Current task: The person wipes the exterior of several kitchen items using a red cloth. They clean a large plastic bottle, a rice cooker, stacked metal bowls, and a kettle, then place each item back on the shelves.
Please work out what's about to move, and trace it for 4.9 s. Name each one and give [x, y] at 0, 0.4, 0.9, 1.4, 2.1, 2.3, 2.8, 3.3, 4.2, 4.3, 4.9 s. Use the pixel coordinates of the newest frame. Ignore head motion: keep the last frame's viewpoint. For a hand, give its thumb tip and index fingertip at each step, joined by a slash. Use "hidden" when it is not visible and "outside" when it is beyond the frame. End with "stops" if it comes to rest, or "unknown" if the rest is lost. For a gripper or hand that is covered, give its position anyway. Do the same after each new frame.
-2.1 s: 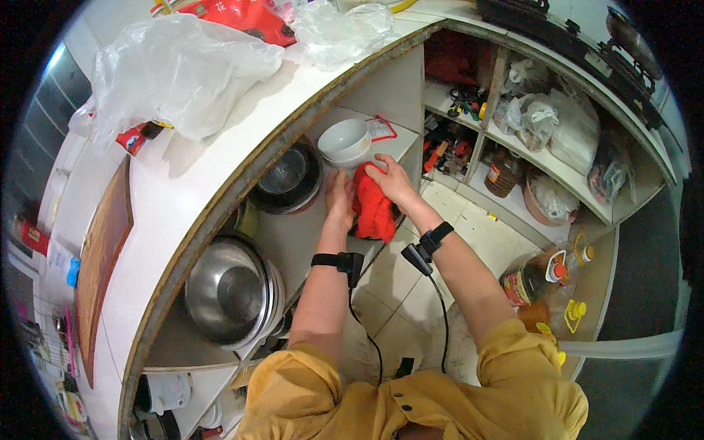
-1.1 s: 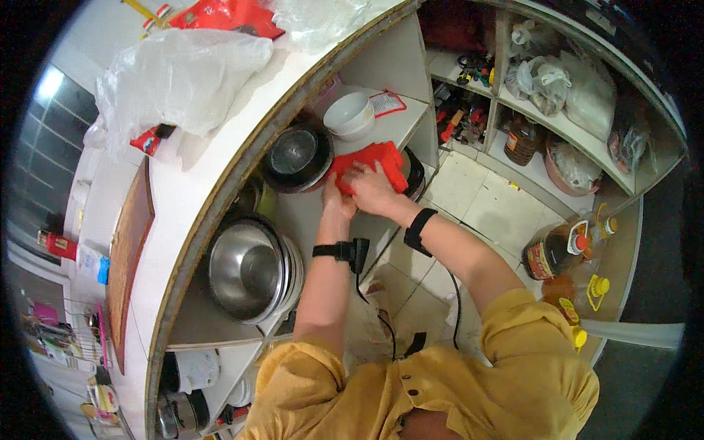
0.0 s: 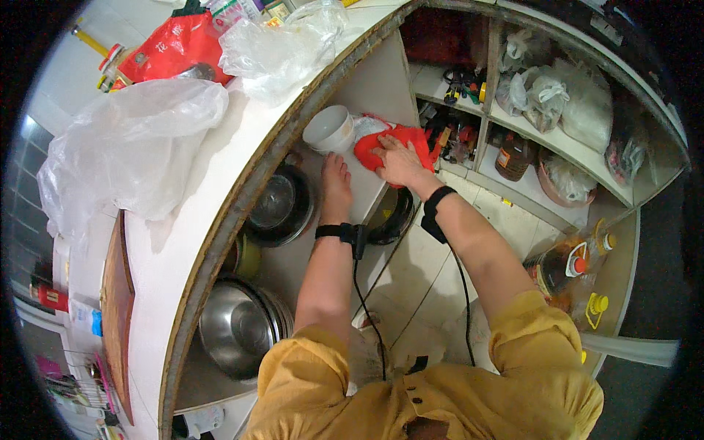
red cloth: [394, 144] [368, 187] [356, 199] [371, 191] [353, 220] [332, 217] [370, 193] [368, 192] [322, 233] [321, 232] [321, 260]
stack of dark bowls in a red basin: [278, 205] [278, 205] [278, 205] [295, 194] [299, 181] stops
green bowl holding a steel pot: [243, 257] [243, 257] [243, 257] [243, 257] [243, 257] [243, 257] [243, 257] [243, 257] [234, 242] [235, 241] [231, 253]
left hand: [330, 153]/[332, 153] [328, 205]/[333, 200] [280, 231]/[289, 227] [297, 211]/[284, 214] [299, 219]/[291, 213] [293, 237]/[284, 229] [340, 220]/[339, 209] [325, 232]/[326, 225] [286, 255]/[293, 246] [283, 257]/[288, 249] [289, 249]/[295, 236]
right hand: [381, 168]/[374, 151] [365, 224]/[352, 209] [356, 232]/[345, 215] [375, 218]/[362, 200] [345, 262]/[332, 245] [315, 247]/[304, 223] [362, 224]/[355, 207] [362, 218]/[355, 200] [237, 254]/[244, 257] [239, 255]/[244, 254] [268, 249]/[274, 229]

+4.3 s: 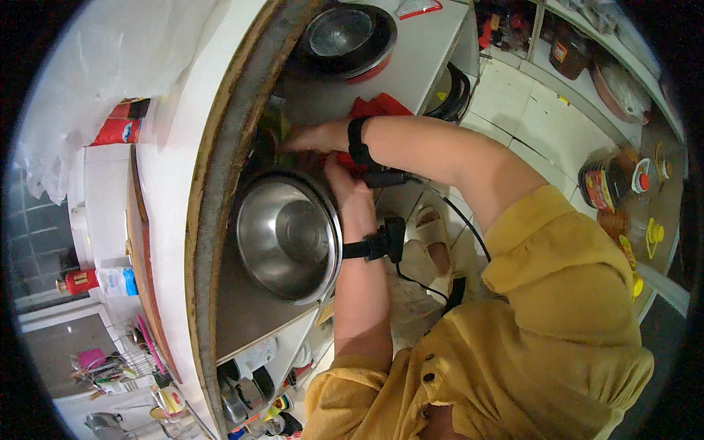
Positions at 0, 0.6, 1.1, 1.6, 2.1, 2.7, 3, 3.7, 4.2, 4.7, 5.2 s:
red cloth: [374, 112] [379, 142] [395, 126] [372, 152] [355, 190] [381, 184] [420, 148] [415, 124] [415, 122] [414, 126] [402, 145]
stack of large steel bowls: [288, 236] [288, 236] [288, 236] [288, 236] [285, 243] [306, 216] [335, 162] [332, 127] [334, 127] [332, 126] [325, 129]
green bowl holding a steel pot: [271, 132] [268, 145] [268, 145] [268, 145] [268, 145] [268, 145] [268, 145] [272, 182] [278, 181] [262, 232] [261, 232]
left hand: [332, 146]/[336, 136] [339, 132]/[345, 118] [416, 118]/[374, 101] [239, 318]/[235, 288] [278, 289]/[284, 270] [280, 261]/[294, 235] [295, 201]/[311, 181] [252, 195]/[261, 188] [269, 188]/[270, 188] [279, 234]/[275, 233] [278, 235]/[278, 232]
right hand: [278, 150]/[283, 151] [315, 132]/[317, 114] [402, 115]/[388, 98] [371, 142]/[357, 123] [341, 174]/[333, 169] [356, 156]/[348, 162] [399, 110]/[385, 116] [407, 89]/[391, 89] [410, 90]/[395, 91] [411, 90]/[396, 94] [399, 111]/[385, 114]

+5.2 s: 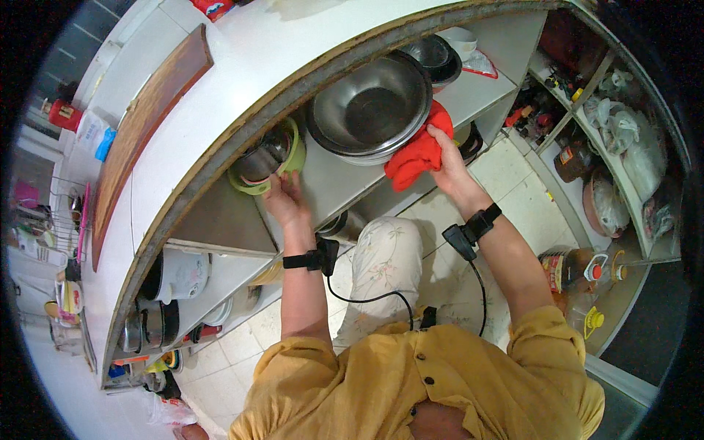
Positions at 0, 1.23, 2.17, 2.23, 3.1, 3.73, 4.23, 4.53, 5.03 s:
red cloth: [419, 153] [451, 119] [428, 147] [429, 147] [422, 151] [435, 160] [445, 171] stops
stack of large steel bowls: [371, 108] [355, 107] [363, 100] [363, 97] [367, 107] [372, 115] [378, 113] stops
green bowl holding a steel pot: [267, 157] [274, 152] [274, 152] [274, 152] [274, 152] [274, 152] [278, 148] [282, 135] [289, 119]
left hand: [273, 174]/[274, 171] [315, 136]/[323, 142] [308, 130]/[321, 129] [305, 127]/[321, 127] [301, 130]/[316, 127] [279, 165]/[300, 166] [274, 166]/[264, 164] [287, 161]/[275, 154] [310, 141]/[303, 135]
right hand: [432, 126]/[418, 124] [441, 132]/[440, 115] [437, 118]/[425, 119] [436, 114]/[421, 117] [441, 104]/[415, 105] [449, 116]/[429, 113] [452, 121]/[433, 126] stops

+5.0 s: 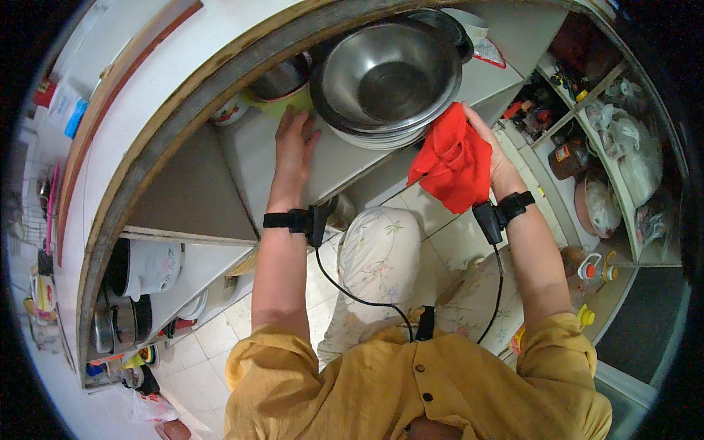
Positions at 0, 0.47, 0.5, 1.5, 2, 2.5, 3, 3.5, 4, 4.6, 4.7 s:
red cloth: [453, 159] [453, 160] [453, 160] [451, 154] [403, 179] [362, 185] [404, 129] [423, 87] [434, 118] [413, 148] [415, 149]
stack of large steel bowls: [387, 85] [387, 85] [387, 84] [381, 89] [306, 129] [271, 151] stops
stack of dark bowls in a red basin: [449, 32] [449, 32] [449, 32] [449, 32] [449, 32] [449, 32] [449, 32] [449, 32] [450, 52] [421, 66] [422, 64]
green bowl holding a steel pot: [280, 86] [285, 88] [285, 87] [328, 55] stops
left hand: [301, 114]/[291, 108] [269, 102]/[280, 105] [267, 101]/[278, 104] [304, 97]/[328, 94] [238, 166]/[262, 148] [213, 210]/[240, 190] [276, 219]/[305, 226] [401, 83]/[407, 87] [382, 80]/[384, 86] [399, 99]/[410, 101] [403, 110]/[413, 108]
right hand: [464, 104]/[442, 111] [462, 105]/[439, 112] [462, 105]/[439, 112] [452, 96]/[431, 105] [403, 127]/[377, 137] [338, 129]/[323, 153] [411, 78]/[393, 80] [451, 58]/[431, 52] [452, 78]/[437, 77] [421, 91]/[413, 104] [427, 96]/[426, 114]

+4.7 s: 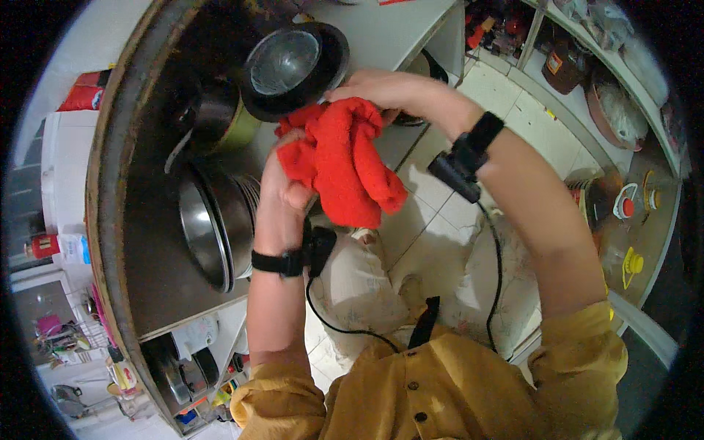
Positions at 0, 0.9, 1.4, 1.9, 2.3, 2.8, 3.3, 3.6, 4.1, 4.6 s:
red cloth: [342, 157] [291, 143] [293, 143] [288, 143] [296, 141] [303, 138] [298, 145] [298, 142] [316, 140] [397, 29]
left hand: [306, 126]/[320, 114] [232, 136]/[246, 114] [233, 133]/[247, 113] [226, 136]/[240, 115] [232, 134]/[244, 113] [245, 129]/[244, 113] [240, 134]/[243, 116] [240, 137]/[243, 118] [255, 128]/[265, 104] [274, 127]/[286, 116]
right hand: [323, 95]/[342, 110] [244, 15]/outside [264, 18]/[245, 2] [275, 16]/[251, 11] [284, 13]/[263, 12] outside [309, 2]/outside [297, 10]/outside [284, 42]/[269, 10] [404, 38]/[394, 0]

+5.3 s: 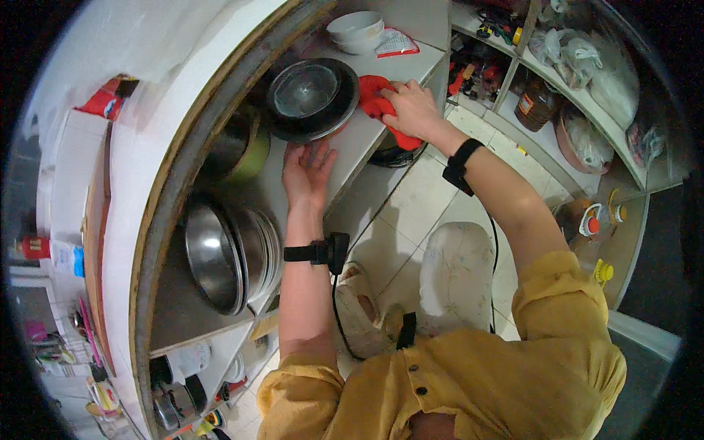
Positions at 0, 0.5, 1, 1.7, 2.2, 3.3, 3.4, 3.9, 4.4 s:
red cloth: [385, 108] [341, 185] [343, 173] [335, 191] [347, 181] [347, 180] [345, 182] [348, 188] [306, 218]
left hand: [299, 148]/[302, 140] [320, 224]/[324, 215] [326, 243]/[330, 238] [319, 255]/[315, 245] [316, 250]/[317, 246] [374, 283]/[371, 280] [397, 302]/[390, 297] [406, 335]/[403, 321] [413, 340]/[412, 327]
right hand: [387, 119]/[381, 93] [360, 201]/[339, 181] [353, 188]/[336, 166] [349, 203]/[335, 180] [353, 193]/[340, 170] [345, 181]/[341, 156] [341, 183]/[339, 159] [338, 188]/[341, 161] [294, 217]/[303, 196]

